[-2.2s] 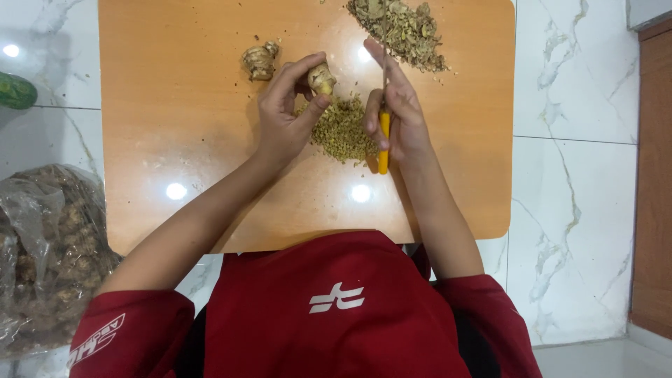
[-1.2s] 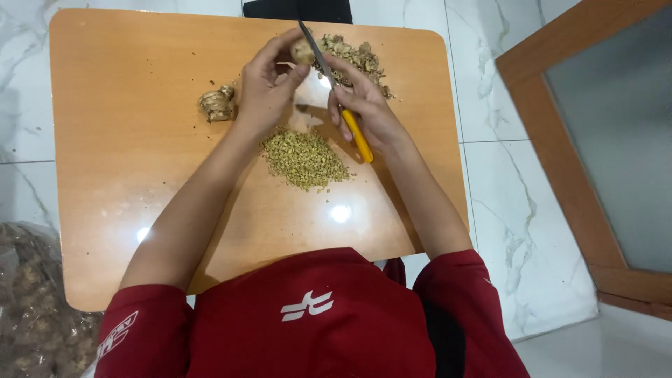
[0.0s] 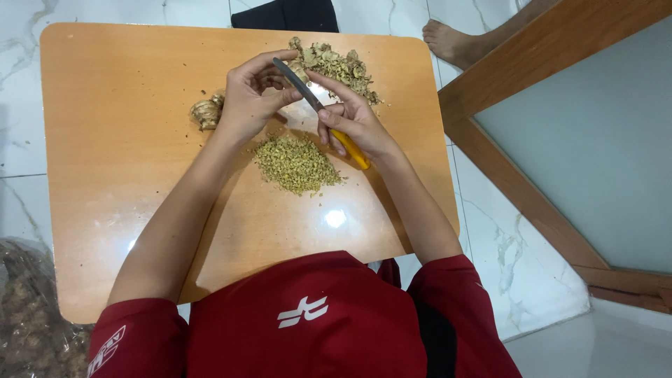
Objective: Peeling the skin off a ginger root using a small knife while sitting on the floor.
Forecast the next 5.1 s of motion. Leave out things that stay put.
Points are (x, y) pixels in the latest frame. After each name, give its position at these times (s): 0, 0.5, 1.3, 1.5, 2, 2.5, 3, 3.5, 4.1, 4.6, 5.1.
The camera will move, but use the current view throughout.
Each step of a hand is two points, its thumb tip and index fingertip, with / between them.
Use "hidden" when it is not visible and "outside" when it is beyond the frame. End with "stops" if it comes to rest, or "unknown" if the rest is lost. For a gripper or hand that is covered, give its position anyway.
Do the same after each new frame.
partly peeled ginger piece: (295, 72) (293, 78) (295, 85) (295, 86) (295, 89) (296, 91) (298, 94) (299, 94) (302, 101) (299, 93) (298, 93)
small knife with yellow handle: (321, 113) (323, 117) (323, 119) (321, 119) (321, 121) (319, 122) (320, 122) (319, 121) (355, 101) (342, 107) (337, 110)
left hand: (304, 96)/(296, 54) (301, 99)/(296, 55) (302, 104)/(300, 64) (302, 111)/(299, 69) (303, 107)/(300, 73) (302, 110)/(301, 78) (307, 111)/(303, 83) (306, 114)/(302, 85) (311, 123)/(304, 87) (307, 114)/(299, 73) (308, 113)/(299, 72)
right hand: (319, 113)/(309, 72) (322, 120)/(308, 77) (319, 120)/(308, 84) (319, 120)/(308, 91) (319, 123)/(308, 93) (317, 123)/(309, 97) (317, 124)/(312, 102) (317, 124)/(312, 101) (348, 88)/(346, 65) (336, 101)/(342, 64) (330, 109)/(332, 72)

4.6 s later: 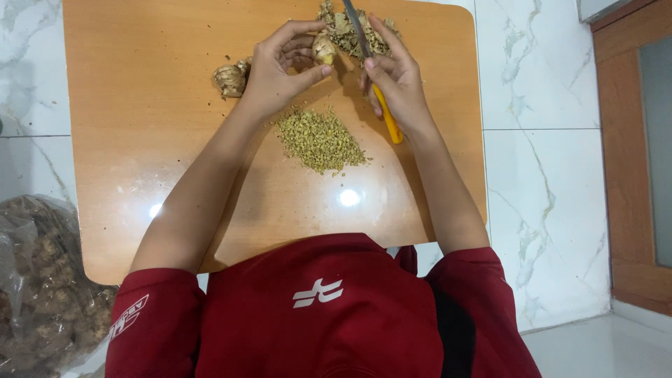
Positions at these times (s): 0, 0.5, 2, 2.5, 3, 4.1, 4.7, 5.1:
partly peeled ginger piece: (324, 49) (324, 49) (325, 58) (326, 60) (326, 62) (326, 65) (325, 65) (321, 60)
small knife with yellow handle: (371, 68) (365, 71) (341, 87) (340, 88) (340, 85) (348, 90) (351, 91) (375, 84)
left hand: (332, 75)/(325, 25) (333, 73)/(325, 24) (331, 82)/(331, 39) (331, 89)/(329, 47) (331, 87)/(328, 48) (330, 86)/(322, 53) (327, 84)/(329, 46) (321, 84)/(311, 23)
right hand: (364, 61)/(375, 16) (357, 70)/(363, 25) (340, 93)/(335, 62) (339, 95)/(336, 68) (337, 92)/(338, 72) (344, 81)/(348, 74) (351, 78)/(348, 72) (375, 57)/(367, 44)

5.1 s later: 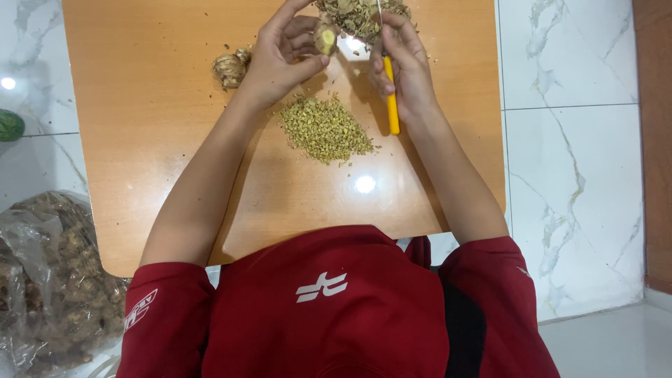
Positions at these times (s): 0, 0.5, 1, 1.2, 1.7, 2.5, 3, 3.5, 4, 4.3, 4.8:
partly peeled ginger piece: (326, 37) (322, 31) (317, 25) (316, 27) (314, 29) (316, 21) (319, 23) (322, 21) (324, 19) (325, 23) (326, 28)
small knife with yellow handle: (386, 61) (376, 71) (344, 73) (344, 69) (346, 68) (367, 70) (374, 72) (346, 69) stops
left hand: (327, 64)/outside (330, 56)/(321, 9) (328, 57)/(317, 8) (326, 54)/(313, 6) (328, 50)/(305, 18) (315, 34)/(313, 9) (316, 34)/(312, 1) (318, 35)/(313, 8) (322, 38)/(317, 7) (319, 42)/(314, 15) (324, 48)/(318, 20)
right hand: (385, 29)/(377, 16) (368, 43)/(368, 23) (339, 73)/(332, 30) (341, 69)/(331, 29) (340, 61)/(331, 29) (362, 46)/(348, 17) (370, 45)/(365, 33) (336, 68)/(341, 16) (336, 69)/(339, 13) (337, 70)/(342, 16) (338, 68)/(342, 21)

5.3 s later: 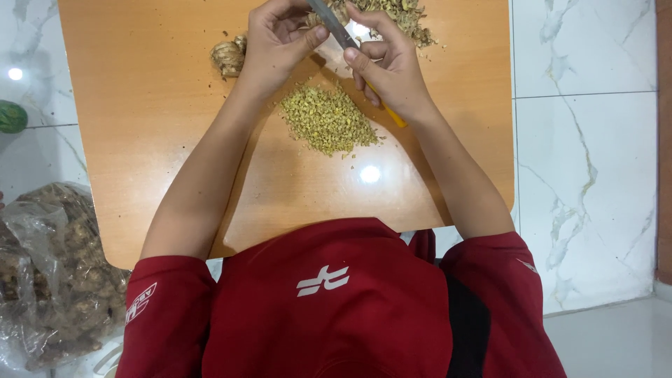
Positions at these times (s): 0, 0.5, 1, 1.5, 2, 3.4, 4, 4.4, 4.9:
right hand: (344, 54)/(347, 8) (344, 54)/(349, 19) (346, 53)/(351, 14) (349, 54)/(350, 15) (349, 54)/(351, 20) stops

